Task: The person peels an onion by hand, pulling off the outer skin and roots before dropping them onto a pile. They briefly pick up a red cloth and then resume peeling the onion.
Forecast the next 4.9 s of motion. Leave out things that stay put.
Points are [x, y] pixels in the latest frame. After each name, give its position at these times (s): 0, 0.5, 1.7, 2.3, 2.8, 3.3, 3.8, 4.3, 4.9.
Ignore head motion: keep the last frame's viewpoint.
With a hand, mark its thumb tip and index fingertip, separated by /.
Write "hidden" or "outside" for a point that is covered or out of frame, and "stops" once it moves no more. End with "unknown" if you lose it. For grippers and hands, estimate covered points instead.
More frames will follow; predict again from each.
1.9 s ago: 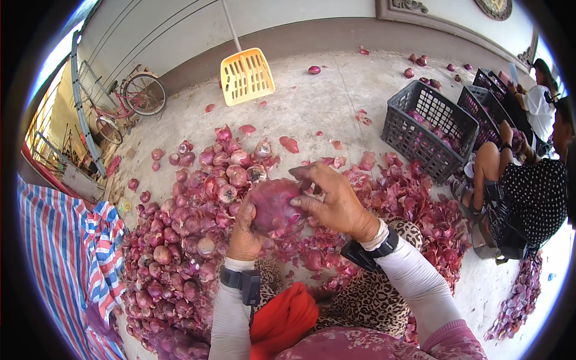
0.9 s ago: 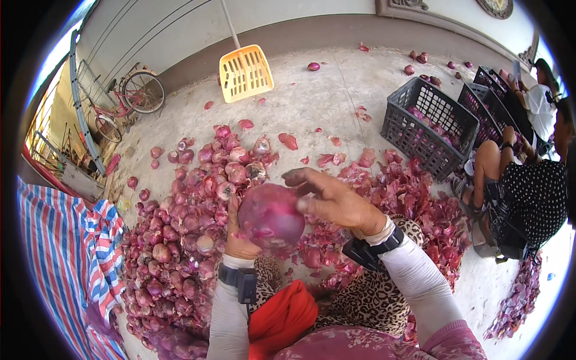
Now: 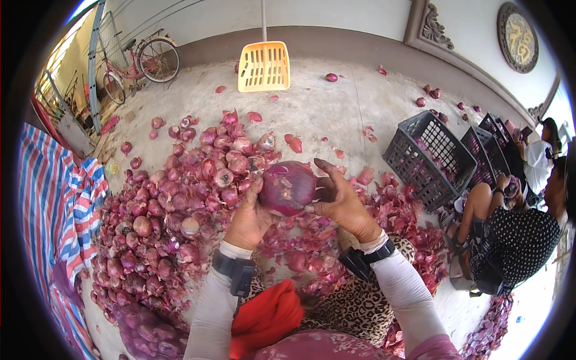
large red onion: [288, 188] [280, 192] [251, 223] [235, 230] [227, 231] [256, 225] [270, 218] [282, 213] [276, 209]
left hand: [257, 178]/[277, 173] [244, 177]/[277, 172] [212, 200]/[250, 194] [213, 213]/[240, 209] [205, 213]/[226, 207] [233, 208]/[249, 202] [242, 197]/[263, 187] [256, 195]/[274, 186] [251, 191]/[266, 183]
right hand: [307, 210]/[313, 164] [306, 213]/[313, 164] [280, 242]/[272, 187] [267, 246]/[246, 227] [256, 251]/[241, 226] [293, 245]/[284, 236] [324, 239]/[316, 224] [310, 238]/[308, 219] [307, 234]/[307, 220]

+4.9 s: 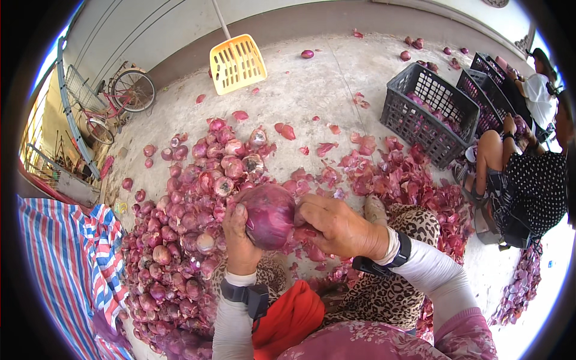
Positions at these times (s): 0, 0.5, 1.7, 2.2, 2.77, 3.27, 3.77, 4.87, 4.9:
large red onion: [268, 216] [262, 211] [275, 214] [283, 213] [277, 207] [279, 207] [271, 206] [270, 199] [271, 199]
left hand: [238, 205]/[253, 190] [254, 209]/[234, 190] [241, 199]/[269, 190] [235, 202]/[268, 187] [247, 199]/[265, 188] [260, 196]/[264, 190] [258, 193]/[257, 188] stops
right hand: [307, 235]/[302, 222] [296, 228]/[295, 214] [286, 242]/[288, 185] [307, 239]/[298, 164] [301, 231]/[294, 178] [305, 218]/[293, 180] [301, 212]/[285, 169] [305, 203]/[299, 168] [306, 201]/[299, 166]

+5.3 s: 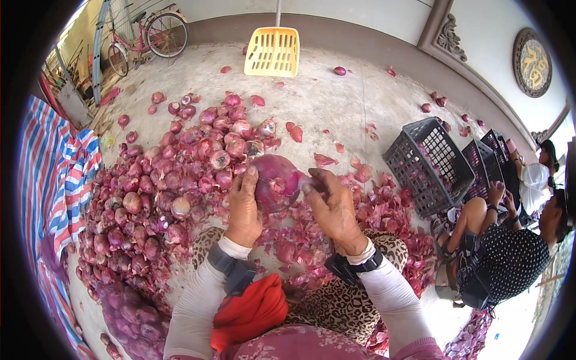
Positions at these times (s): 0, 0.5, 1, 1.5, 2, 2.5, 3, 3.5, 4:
large red onion: [274, 184] [282, 184] [269, 177] [279, 186] [282, 189] [285, 192] [282, 187] [265, 180] [299, 205]
left hand: [252, 168]/[262, 166] [260, 169]/[269, 168] [232, 164]/[256, 155] [246, 168]/[273, 164] unknown
right hand: [310, 188]/[312, 172] [311, 189]/[315, 184] [322, 190]/[325, 178] [298, 209]/[306, 179] [301, 214]/[306, 193] [302, 216]/[302, 201] [304, 211]/[302, 203] [332, 177]/[338, 171] [311, 206]/[309, 172]

